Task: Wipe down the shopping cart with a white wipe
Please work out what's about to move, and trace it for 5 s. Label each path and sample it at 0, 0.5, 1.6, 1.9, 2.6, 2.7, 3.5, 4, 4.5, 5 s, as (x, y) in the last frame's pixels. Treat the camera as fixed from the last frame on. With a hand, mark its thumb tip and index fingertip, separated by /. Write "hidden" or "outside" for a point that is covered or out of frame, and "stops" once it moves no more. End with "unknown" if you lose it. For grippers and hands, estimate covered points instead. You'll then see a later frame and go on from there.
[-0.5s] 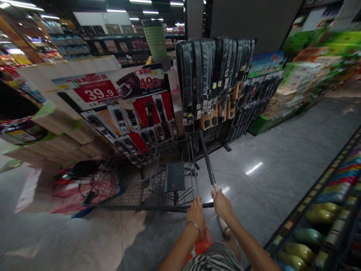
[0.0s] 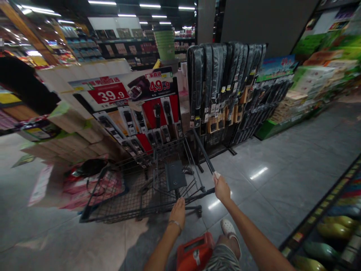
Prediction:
dark metal shopping cart: (156, 182) (152, 185) (156, 186) (156, 183) (168, 166) (169, 166) (175, 162) (176, 164) stops
white wipe: (216, 175) (210, 190) (200, 200) (226, 182) (211, 183) (210, 183) (203, 180) (205, 173) stops
left hand: (181, 213)/(184, 200) (179, 216)/(185, 201) (190, 218)/(192, 195) (190, 216)/(191, 193) (194, 188)/(192, 192) (195, 188)/(193, 190) (195, 182)/(192, 186) (196, 177)/(195, 182) stops
right hand: (216, 178)/(216, 181) (212, 199)/(207, 188) (207, 201)/(200, 201) (226, 184)/(225, 180) (210, 181)/(208, 183) (210, 180)/(207, 183) (205, 180)/(202, 178) (205, 175)/(203, 174) unknown

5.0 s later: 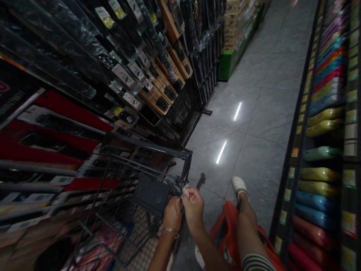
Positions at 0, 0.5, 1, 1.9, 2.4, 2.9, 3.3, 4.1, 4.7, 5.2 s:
dark metal shopping cart: (135, 211) (126, 221) (118, 240) (134, 249) (135, 247) (137, 245) (142, 242) (146, 241) (141, 244) (143, 247)
white wipe: (186, 192) (187, 194) (183, 200) (166, 180) (143, 166) (159, 172) (155, 173) (127, 159) (161, 174) (175, 190)
left hand: (177, 199)/(183, 203) (175, 198)/(181, 203) (177, 200)/(182, 201) (188, 203)/(187, 203) (192, 205)/(191, 203) (195, 203)/(195, 203) (199, 205)/(202, 204) (206, 206)/(208, 203) (198, 215)/(202, 211) outside/(184, 256)
right hand: (185, 194)/(184, 195) (185, 196)/(186, 196) (184, 196)/(187, 196) (167, 182)/(170, 183) (144, 170)/(147, 168) (157, 175)/(161, 170) (149, 174)/(157, 170) (127, 161)/(127, 158) (171, 178)/(157, 174) (177, 194)/(178, 191)

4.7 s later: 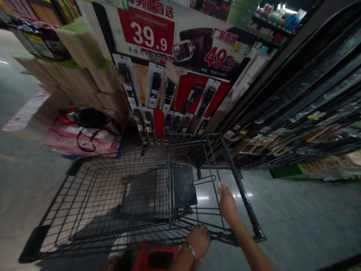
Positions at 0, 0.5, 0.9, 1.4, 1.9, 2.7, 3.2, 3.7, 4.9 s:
dark metal shopping cart: (151, 192) (152, 196) (153, 194) (155, 196) (153, 200) (154, 202) (155, 199) stops
white wipe: (221, 185) (220, 206) (214, 192) (215, 196) (223, 227) (194, 242) (232, 235) (224, 239) (212, 248)
left hand: (211, 240)/(210, 240) (164, 254)/(168, 244) (166, 249)/(162, 249) (171, 251)/(165, 250) (172, 253)/(166, 251) (172, 252)/(166, 248) (172, 251)/(166, 247) (172, 251)/(166, 246) (145, 255)/(146, 250)
right hand: (226, 197)/(218, 182) (222, 212)/(219, 209) (217, 200)/(212, 193) (219, 206)/(213, 199) (231, 238)/(221, 230) (198, 255)/(188, 242) (232, 244)/(226, 240) (226, 246)/(220, 244) (216, 253)/(208, 245)

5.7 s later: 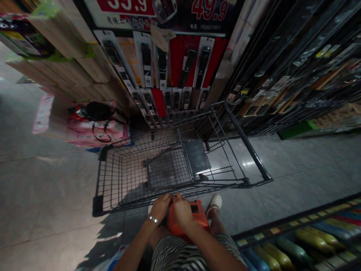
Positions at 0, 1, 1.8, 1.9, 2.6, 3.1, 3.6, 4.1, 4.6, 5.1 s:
dark metal shopping cart: (172, 164) (171, 164) (174, 164) (174, 164) (173, 166) (172, 164) (173, 167) (176, 163) (177, 161) (179, 161)
white wipe: (174, 196) (214, 188) (192, 177) (191, 177) (195, 175) (188, 157) (194, 178) (189, 159) (183, 146) (182, 148)
left hand: (169, 201)/(173, 202) (173, 200)/(175, 198) (173, 201)/(174, 200) (174, 201)/(175, 200) (175, 202)/(177, 200) (176, 194)/(178, 199) (186, 151)/(186, 153) (185, 156)/(187, 163) (186, 156)/(187, 163) (184, 160)/(186, 158)
right hand: (180, 204)/(173, 200) (218, 195)/(209, 193) (195, 179)/(192, 174) (193, 179)/(188, 174) (194, 178)/(190, 177) (188, 159)/(185, 157) (194, 179)/(190, 175) (189, 160)/(185, 159) (183, 145)/(183, 146) (184, 150)/(182, 151)

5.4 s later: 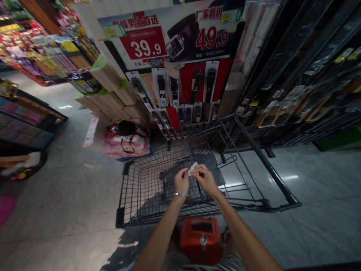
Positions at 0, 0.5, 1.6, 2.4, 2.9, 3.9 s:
white wipe: (192, 169) (195, 171) (192, 161) (203, 193) (208, 204) (204, 194)
left hand: (188, 169)/(189, 169) (193, 170)/(194, 170) (193, 170)/(196, 174) (194, 170)/(195, 172) (204, 190)/(203, 191) (203, 192)/(203, 201)
right hand: (192, 174)/(191, 174) (197, 172)/(196, 173) (194, 163)/(192, 163) (205, 196)/(202, 195) (215, 209)/(210, 207) (204, 194)/(200, 195)

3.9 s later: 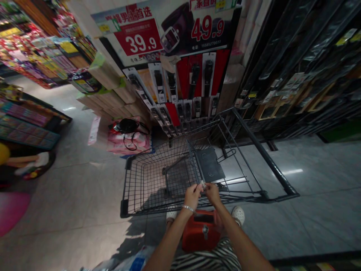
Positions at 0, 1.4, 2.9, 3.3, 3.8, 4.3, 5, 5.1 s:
dark metal shopping cart: (191, 167) (194, 162) (195, 164) (194, 164) (195, 162) (196, 162) (194, 164) (193, 164)
white wipe: (203, 186) (201, 181) (200, 173) (199, 173) (197, 171) (204, 167) (196, 165) (195, 165)
left hand: (202, 183)/(202, 192) (195, 165)/(191, 170) (195, 168)/(197, 180) (196, 168)/(197, 180) (196, 168)/(198, 179) (196, 168)/(198, 180) (193, 168)/(194, 175) (189, 165)/(189, 169)
right hand: (204, 186)/(200, 187) (203, 183)/(198, 181) (201, 177)/(198, 173) (199, 177)/(197, 173) (201, 173)/(194, 170) (206, 170)/(202, 166) (197, 169)/(194, 165) (196, 169)/(193, 165)

